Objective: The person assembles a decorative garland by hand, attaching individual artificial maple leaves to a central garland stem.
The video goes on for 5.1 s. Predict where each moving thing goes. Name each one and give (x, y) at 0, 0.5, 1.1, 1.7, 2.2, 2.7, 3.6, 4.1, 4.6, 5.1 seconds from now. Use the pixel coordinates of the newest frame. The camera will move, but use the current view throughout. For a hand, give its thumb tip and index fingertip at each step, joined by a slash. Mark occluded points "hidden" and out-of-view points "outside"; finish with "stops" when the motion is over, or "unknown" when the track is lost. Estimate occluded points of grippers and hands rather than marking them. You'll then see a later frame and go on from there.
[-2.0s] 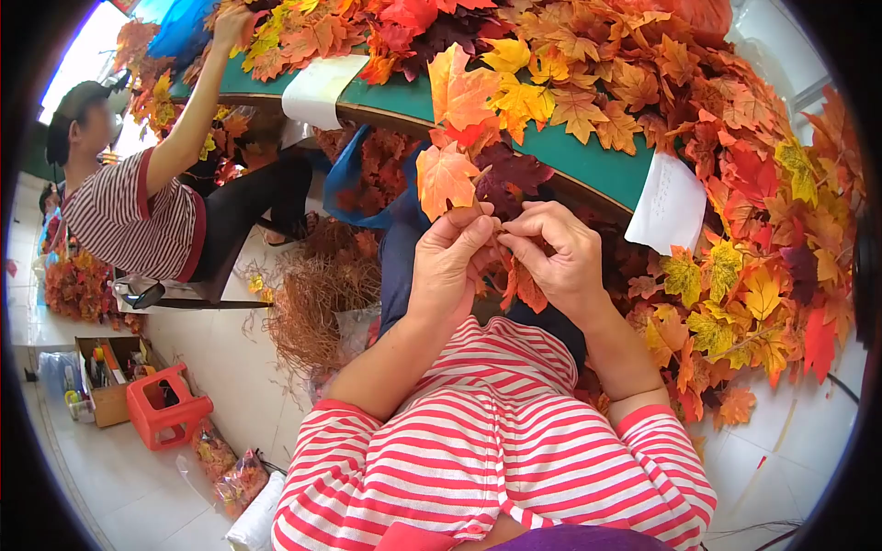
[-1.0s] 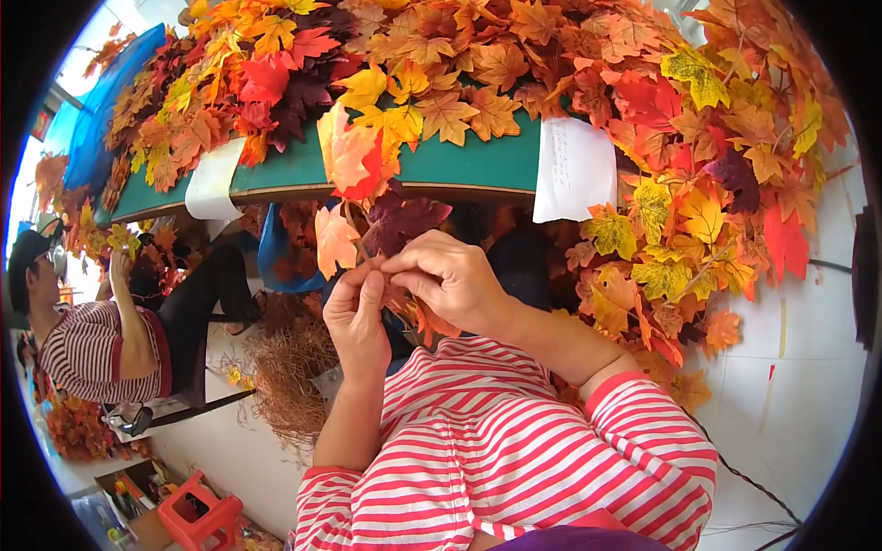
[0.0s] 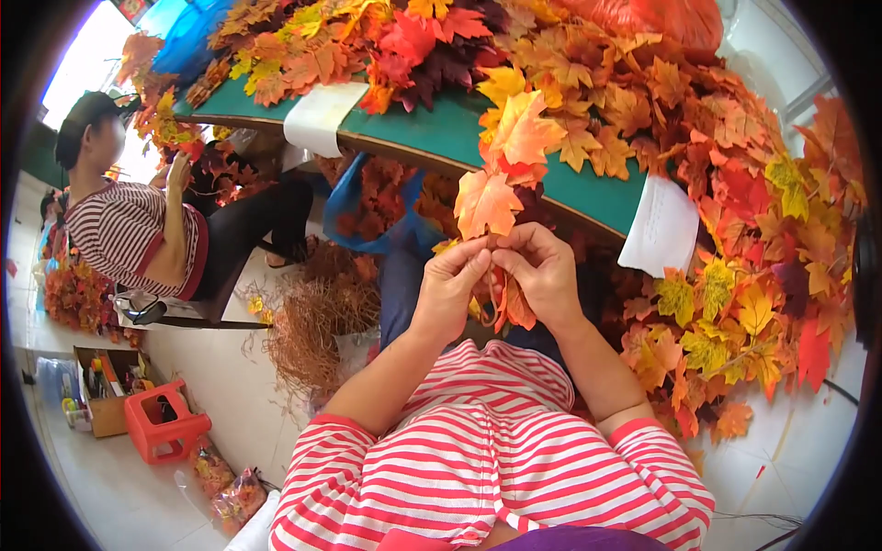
garland stem with maple leaves: (499, 214) (468, 220) (446, 217) (424, 203) (452, 197) (448, 213) (448, 214) (451, 213) (461, 213) (462, 220)
yellow-orange maple leaf sprig: (507, 94) (507, 94) (507, 94) (534, 52) (517, 310) (521, 270) (523, 278) (520, 275) (510, 266) (516, 266)
left hand: (484, 253)/(492, 242) (461, 245)/(470, 233) (440, 268)/(439, 255) (419, 252)/(421, 235) (456, 245)/(464, 231) (462, 251)/(467, 235) (461, 252)/(465, 238) (472, 256)/(474, 243) (475, 255)/(481, 249) (480, 259)/(488, 256)
right hand: (499, 250)/(504, 245) (483, 214)/(482, 209) (488, 155)/(491, 153) (535, 72)/(535, 69) (485, 298)/(481, 284) (500, 260)/(499, 248) stops

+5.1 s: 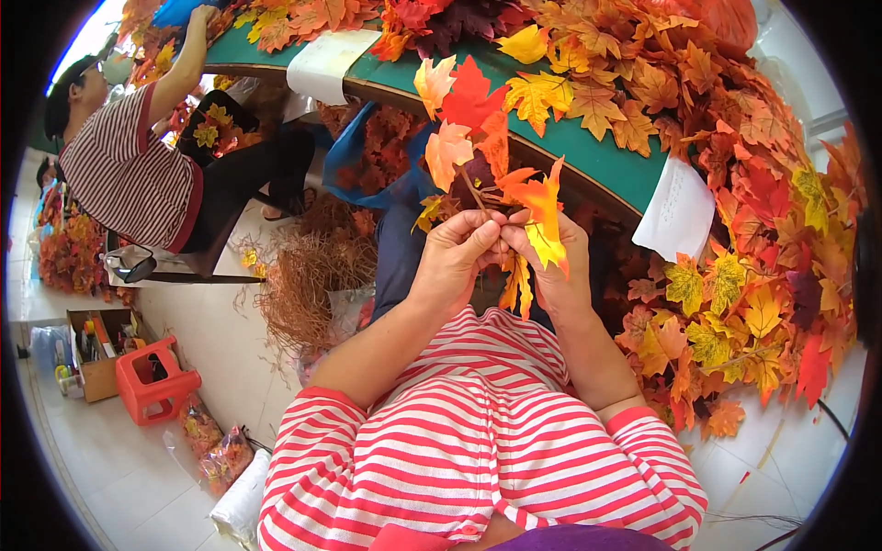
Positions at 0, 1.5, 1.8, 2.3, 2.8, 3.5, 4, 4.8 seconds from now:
garland stem with maple leaves: (474, 179) (486, 199) (507, 191) (432, 172) (469, 161) (496, 168) (488, 174) (486, 174)
yellow-orange maple leaf sprig: (535, 234) (514, 167) (555, 136) (448, 116) (503, 112) (559, 107) (550, 117) (544, 133)
orange maple leaf sprig: hidden (671, 89) (671, 89) (671, 89) (659, 89) (640, 231) (621, 233) (616, 222)
left hand: (490, 223)/(498, 220) (493, 213)/(505, 204) (529, 210)/(539, 202) (469, 161)/(469, 149) (501, 163)/(507, 154) (565, 177)/(570, 172) (562, 187)/(567, 181) (566, 203)/(566, 190)
right hand: (510, 233)/(512, 220) (540, 204)/(526, 193) (567, 189)/(563, 165) (639, 110)/(638, 104) (664, 112)/(665, 113) (601, 208)/(605, 199) (585, 208)/(588, 198) (587, 200)/(589, 188)

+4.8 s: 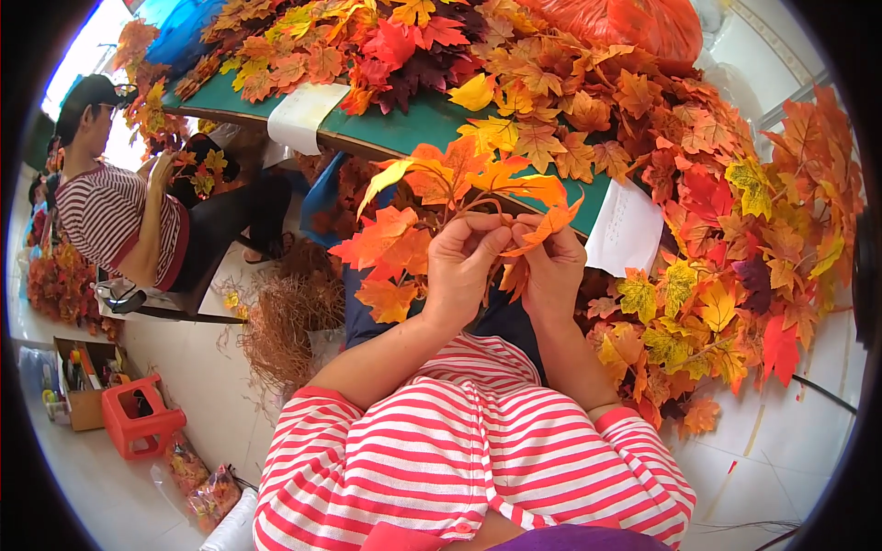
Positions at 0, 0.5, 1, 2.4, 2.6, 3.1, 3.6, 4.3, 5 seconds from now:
garland stem with maple leaves: (434, 214) (434, 207) (437, 215) (445, 228) (440, 228) (452, 241) (448, 240) (418, 216) (401, 216)
yellow-orange maple leaf sprig: (475, 175) (461, 152) (457, 157) (439, 176) (421, 216) hidden hidden (446, 209) (440, 214)
orange maple leaf sprig: (539, 241) (523, 209) (527, 180) (484, 181) (463, 196) (487, 189) (472, 208) (399, 176) (387, 178)
left hand: (503, 232)/(502, 221) (484, 205)/(492, 200) (494, 207)/(499, 209) (451, 267)/(455, 261) (436, 254)/(442, 249) (434, 241)/(440, 241) (429, 228)/(439, 220) (405, 226)/(413, 222) (404, 232)/(412, 226)
right hand: (523, 227)/(524, 217) (512, 225)/(515, 219) (520, 205)/(521, 205) (462, 188)/(459, 190) (435, 195)/(427, 193) (434, 244)/(424, 235) (443, 210)/(429, 208) (493, 83)/(489, 79) (409, 63)/(414, 52)

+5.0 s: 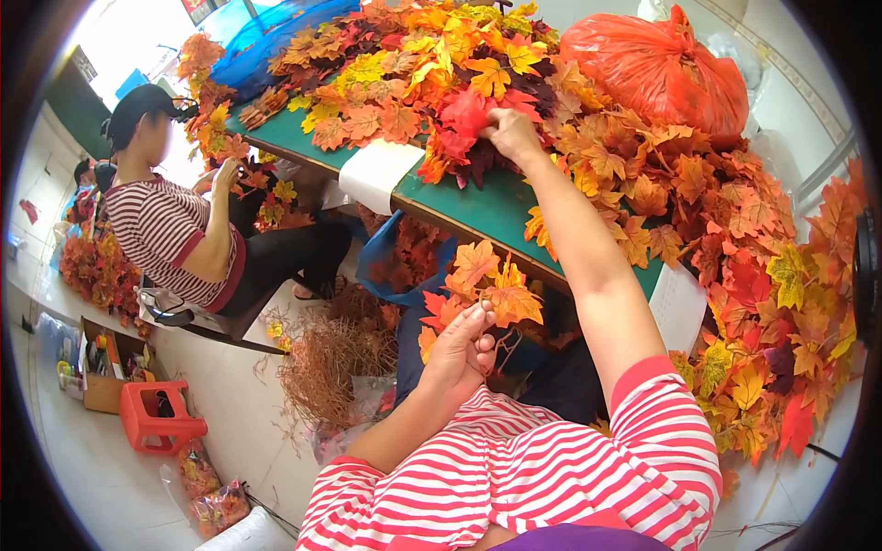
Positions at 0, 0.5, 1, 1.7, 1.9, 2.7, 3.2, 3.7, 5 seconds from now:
garland stem with maple leaves: (475, 296) (489, 296) (485, 293) (479, 290) (481, 294) (488, 296) (471, 278) (500, 301) (515, 296)
yellow-orange maple leaf sprig: (511, 298) (523, 296) (519, 295) (513, 293) (515, 294) (518, 296) (510, 268) (531, 285) (553, 281)
orange maple leaf sprig: (473, 267) (483, 262) (479, 263) (476, 260) (476, 261) (477, 263) (459, 242) (490, 258) (528, 243)
purple and red maple leaf sprig: hidden hidden hidden (504, 102) (504, 102) (540, 130) (595, 213) (546, 358) (550, 370)
large red maple leaf sprig: (469, 117) (502, 137) (522, 186) stops
small yellow maple leaf sprig: hidden hidden hidden (548, 75) (567, 134) (571, 146) (574, 153) stops
left hand: (477, 312)/(484, 305) (491, 305)/(495, 298) (483, 309)/(490, 301) (481, 308)/(489, 302) (482, 308)/(489, 301) (482, 307)/(489, 300) (472, 284)/(479, 275) (509, 308)/(515, 297) (531, 335)/(538, 326)
right hand: (482, 132)/(486, 121) (565, 171)/(554, 166) (511, 115)/(510, 111) (574, 100)/(566, 94) (591, 164)/(586, 156) (565, 110)/(562, 112) (615, 258)/(622, 264) (554, 320)/(555, 320) (542, 337)/(539, 334)

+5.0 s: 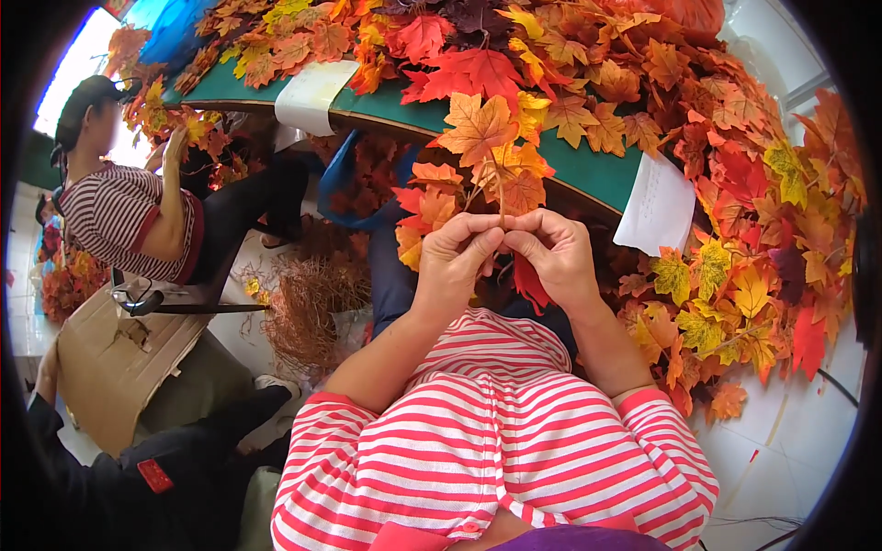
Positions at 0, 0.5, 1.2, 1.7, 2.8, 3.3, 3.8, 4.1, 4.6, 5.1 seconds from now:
garland stem with maple leaves: (471, 190) (475, 195) (466, 215) (476, 210) (490, 213) (487, 201) (482, 191) (484, 177) (485, 192) (482, 201)
orange maple leaf sprig: (478, 128) (498, 136) (468, 148) hidden hidden hidden hidden hidden hidden hidden
purple and red maple leaf sprig: (525, 273) (527, 279) (495, 267) (464, 204) (487, 206) (486, 191) (522, 162) (526, 139) (513, 168) (525, 186)
salmon-orange maple leaf sprig: hidden hidden hidden (748, 112) (730, 101) (727, 97) (517, 292) (521, 234) (520, 255) (528, 270)
left hand: (496, 233)/(503, 221) (490, 241)/(499, 217) (472, 244)/(475, 232) (427, 229)/(438, 214) (443, 214)/(459, 207) (446, 203)/(456, 192) (494, 187)/(500, 183) (474, 189)/(486, 177) (482, 193)/(487, 181) (494, 203)/(503, 193)
right hand: (509, 234)/(506, 231) (504, 233)/(503, 240) (492, 214)/(491, 192) (598, 131)/(595, 119) (713, 94)/(718, 86) (745, 78)/(744, 73) (470, 234)/(463, 227) (516, 188)/(521, 183) (518, 213)/(524, 204) (521, 208)/(528, 210)

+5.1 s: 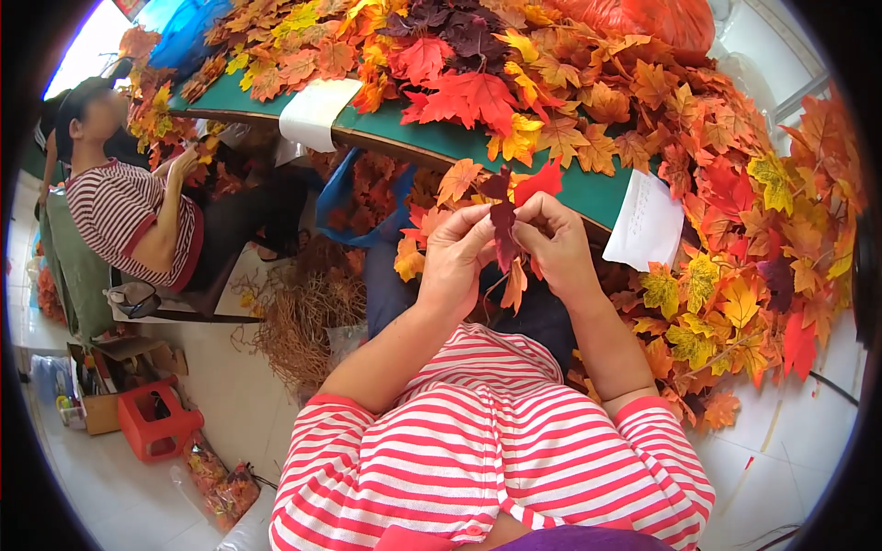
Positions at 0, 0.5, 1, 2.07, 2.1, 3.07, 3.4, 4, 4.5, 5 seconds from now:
garland stem with maple leaves: (475, 218) (489, 222) (498, 218) (498, 235) (497, 236) (489, 227) (491, 231) (492, 231) (497, 240) (486, 231)
purple and red maple leaf sprig: (517, 204) (510, 210) (512, 206) (511, 232) (510, 232) (495, 210) (497, 220) (499, 222) (504, 237) (492, 221)
salmon-orange maple leaf sprig: (517, 280) (517, 277) (522, 285) (530, 295) (529, 296) (518, 284) (527, 289) (533, 290) (533, 289) (526, 284)
left hand: (486, 219)/(495, 210) (485, 227)/(491, 218) (479, 221)/(480, 226) (483, 242)/(488, 240) (485, 244)/(487, 242) (483, 236)/(477, 218) (475, 247)/(471, 231) (469, 232)/(474, 221) (484, 256)/(490, 237) (470, 249)/(475, 239)
right hand: (512, 225)/(519, 226) (506, 239)/(511, 235) (506, 236)/(512, 235) (511, 246)/(514, 243) (514, 245)/(516, 241) (504, 242)/(508, 238) (506, 243)/(510, 240) (507, 251)/(512, 236) (512, 252)/(514, 235) (500, 242)/(499, 233)

